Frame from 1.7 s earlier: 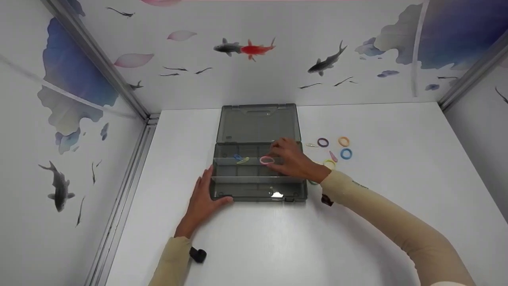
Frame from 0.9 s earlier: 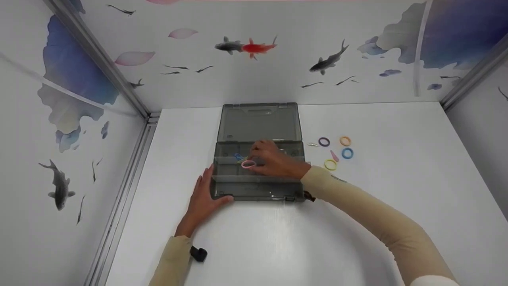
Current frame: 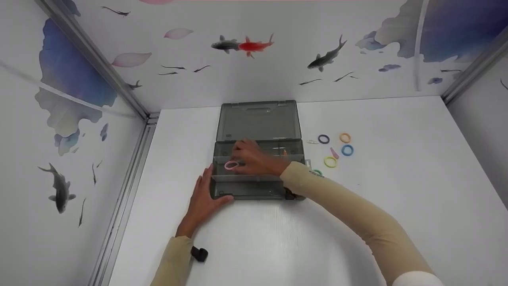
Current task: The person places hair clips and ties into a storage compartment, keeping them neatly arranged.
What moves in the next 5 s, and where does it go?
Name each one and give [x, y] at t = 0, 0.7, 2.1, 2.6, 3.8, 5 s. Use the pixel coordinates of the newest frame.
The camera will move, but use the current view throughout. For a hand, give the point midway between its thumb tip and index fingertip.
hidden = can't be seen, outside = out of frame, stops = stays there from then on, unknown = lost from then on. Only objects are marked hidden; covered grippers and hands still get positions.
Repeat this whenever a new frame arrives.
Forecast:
right hand: [236, 167] [229, 168] [276, 159] [293, 167] [320, 179] [322, 178]

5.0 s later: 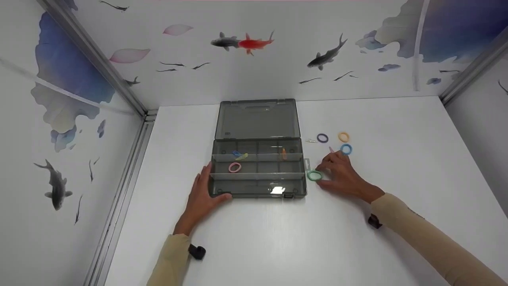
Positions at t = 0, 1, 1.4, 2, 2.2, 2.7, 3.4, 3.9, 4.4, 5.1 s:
green hair tie: [314, 176] [315, 157] [300, 160] [289, 161] [288, 161] [290, 163] [293, 169] stops
right hand: [320, 177] [318, 161] [304, 163] [293, 164] [292, 164] [295, 164] [311, 162] [324, 164] [331, 162] [334, 163]

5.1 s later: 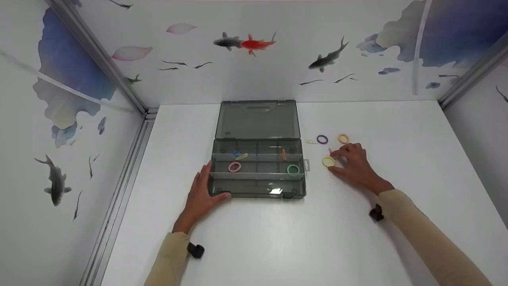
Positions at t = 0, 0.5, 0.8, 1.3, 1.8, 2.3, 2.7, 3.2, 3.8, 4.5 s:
yellow hair tie: [329, 161] [329, 162] [329, 162] [327, 157] [314, 158] [300, 161] [289, 163] [281, 163] [277, 163] [274, 169]
right hand: [333, 164] [332, 165] [332, 164] [331, 160] [318, 161] [303, 164] [293, 166] [285, 166] [281, 166] [290, 160]

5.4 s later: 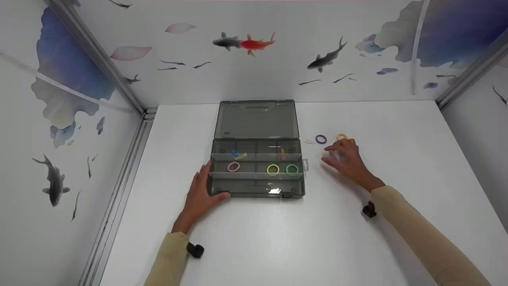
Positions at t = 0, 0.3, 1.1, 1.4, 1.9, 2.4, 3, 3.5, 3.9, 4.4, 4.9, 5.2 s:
blue hair tie: [344, 151] [344, 151] [344, 151] [344, 151] [342, 151] [331, 149] [311, 153] [300, 156] [290, 159] [280, 161] [270, 162] [265, 162]
right hand: [326, 156] [336, 155] [348, 151] [347, 152] [345, 153] [334, 152] [314, 156] [303, 159] [294, 163] [284, 164] [274, 165] [270, 165]

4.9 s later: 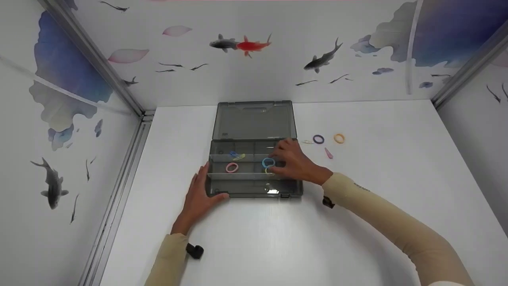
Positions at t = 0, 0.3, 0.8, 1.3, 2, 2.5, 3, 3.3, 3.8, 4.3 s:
blue hair tie: [268, 162] [263, 163] [258, 163] [260, 169] stops
right hand: [273, 165] [268, 165] [263, 166] [266, 164] [295, 153] [314, 151] [325, 152] [329, 154] stops

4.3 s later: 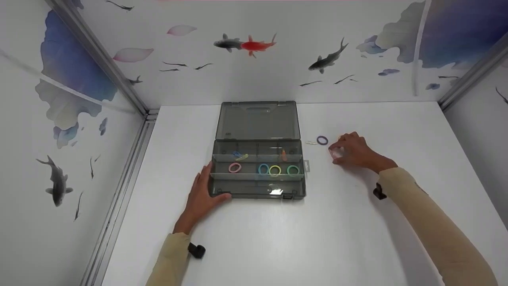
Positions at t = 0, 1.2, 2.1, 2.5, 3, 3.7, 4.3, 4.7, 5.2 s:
pink hair clip: [333, 153] [324, 154] [308, 150] [300, 147] [289, 146] [278, 145] [277, 147] [267, 152] [267, 152]
right hand: [334, 157] [325, 157] [309, 153] [302, 151] [292, 151] [281, 150] [279, 150] [288, 145] [308, 144]

